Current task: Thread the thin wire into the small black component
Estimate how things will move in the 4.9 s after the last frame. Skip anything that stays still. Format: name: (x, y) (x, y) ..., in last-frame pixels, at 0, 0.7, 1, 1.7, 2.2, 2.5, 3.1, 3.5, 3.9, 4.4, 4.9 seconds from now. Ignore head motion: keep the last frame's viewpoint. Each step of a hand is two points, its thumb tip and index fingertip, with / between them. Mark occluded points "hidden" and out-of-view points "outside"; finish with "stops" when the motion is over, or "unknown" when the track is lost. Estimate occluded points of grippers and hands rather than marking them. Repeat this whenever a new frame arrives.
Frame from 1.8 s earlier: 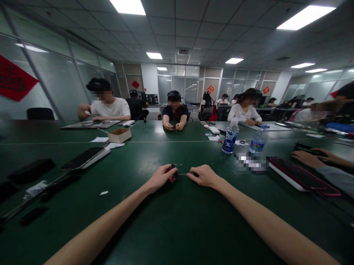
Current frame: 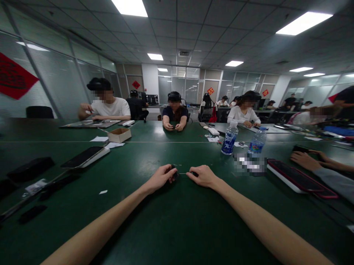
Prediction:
left hand: (177, 170)/(178, 174) (177, 170)/(179, 172) (176, 169)/(179, 172) (176, 170)/(179, 173) (177, 170)/(179, 174) (178, 170)/(179, 174) (175, 169)/(177, 169) (176, 169)/(178, 169) (180, 170)/(180, 170) (183, 171)/(184, 172) (182, 170)/(183, 169)
right hand: (189, 175)/(190, 175) (188, 176)/(190, 176) (188, 176)/(190, 176) (188, 176)/(190, 176) (188, 176)/(191, 175) (192, 167)/(193, 170) (191, 170)/(194, 171) (191, 173)/(193, 174) (191, 174)/(194, 175) stops

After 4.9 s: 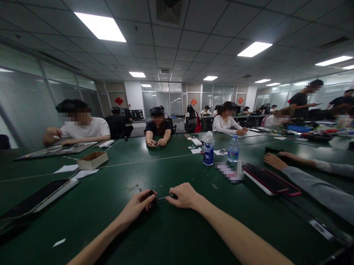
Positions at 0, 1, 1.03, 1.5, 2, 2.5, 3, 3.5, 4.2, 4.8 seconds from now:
left hand: (155, 196)/(159, 193) (154, 198)/(159, 195) (154, 198)/(159, 195) (154, 199)/(159, 196) (152, 197)/(157, 194) (150, 198)/(155, 197) (148, 197)/(153, 198) (148, 196)/(153, 195) (152, 201)/(156, 196) (152, 201)/(155, 197)

